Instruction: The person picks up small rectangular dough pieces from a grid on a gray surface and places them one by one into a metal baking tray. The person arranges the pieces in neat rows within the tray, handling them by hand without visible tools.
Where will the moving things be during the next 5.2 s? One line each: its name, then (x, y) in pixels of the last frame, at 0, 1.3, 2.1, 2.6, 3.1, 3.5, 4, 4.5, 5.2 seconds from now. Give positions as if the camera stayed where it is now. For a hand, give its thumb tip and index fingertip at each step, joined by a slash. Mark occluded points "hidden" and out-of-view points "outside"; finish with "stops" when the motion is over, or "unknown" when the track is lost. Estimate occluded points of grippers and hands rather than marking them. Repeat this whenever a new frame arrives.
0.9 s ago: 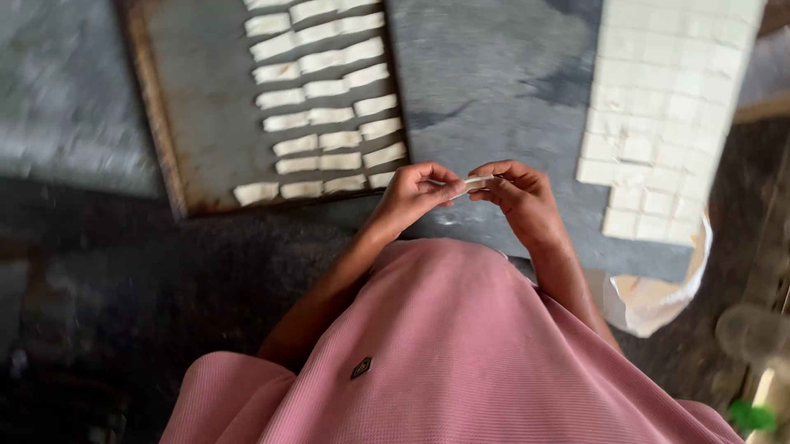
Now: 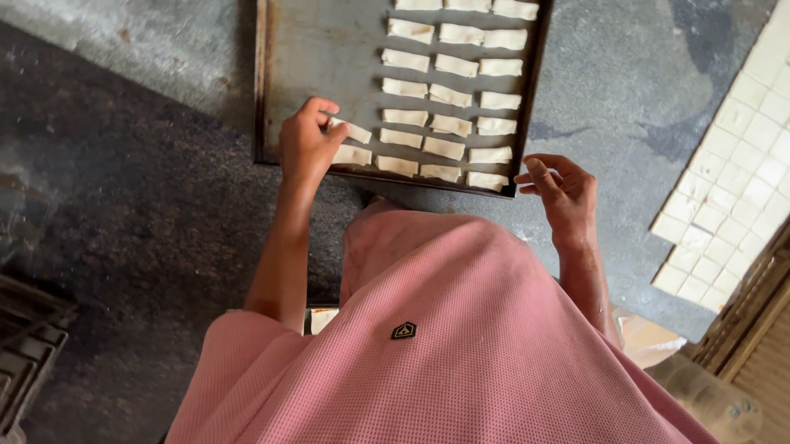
small white dough piece: (351, 131) (380, 110) stops
small white dough piece: hidden outside outside outside outside outside (388, 84) (387, 67) (388, 103)
small white dough piece: hidden outside outside outside outside (737, 183) outside (546, 68) (367, 57)
left hand: (345, 126)/(331, 109) (778, 107)/(773, 89) outside outside outside outside (402, 89)/(386, 44) (367, 73)/(357, 36) (360, 73)/(335, 39)
right hand: (532, 161)/(527, 158) outside outside outside outside outside outside (556, 73)/(557, 49) (371, 48)/(368, 39)

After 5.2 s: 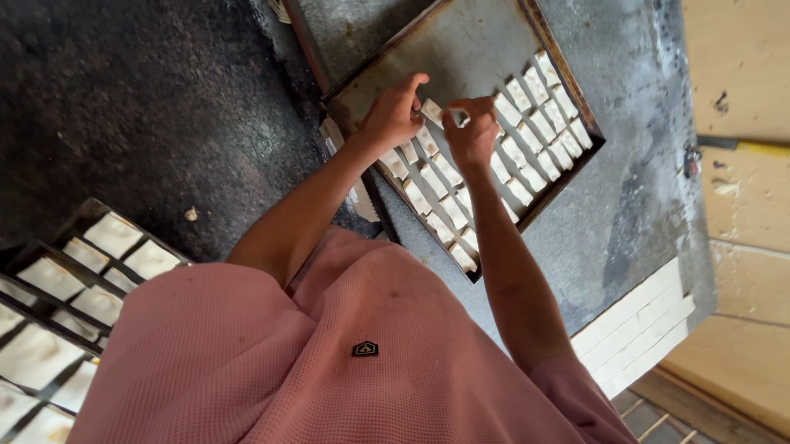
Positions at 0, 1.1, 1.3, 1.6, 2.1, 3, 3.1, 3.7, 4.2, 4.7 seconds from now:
small white dough piece: (434, 113) (481, 217) stops
small white dough piece: (654, 250) (654, 250) (654, 250) (654, 250) (663, 275) (663, 288) (659, 285) (487, 125) (464, 157) (478, 183)
small white dough piece: (729, 313) (729, 313) (729, 313) (731, 325) (734, 346) (730, 368) (706, 371) (615, 417) (639, 330) (545, 161)
left hand: (421, 119)/(425, 81) (638, 296)/(669, 269) (715, 382)/(739, 373) (740, 362)/(767, 360) (757, 348)/(770, 349) (760, 371)/(772, 366) (756, 372)/(771, 367) (580, 209)/(582, 190) (497, 182)/(494, 172) (504, 186)/(500, 167)
right hand: (448, 112)/(452, 105) (666, 407)/(666, 401) (719, 404)/(733, 395) (747, 377)/(762, 367) (759, 362)/(766, 356) (735, 387)/(742, 381) (719, 396)/(722, 391) (619, 429)/(633, 413) (646, 342)/(673, 323) (556, 177)/(559, 160)

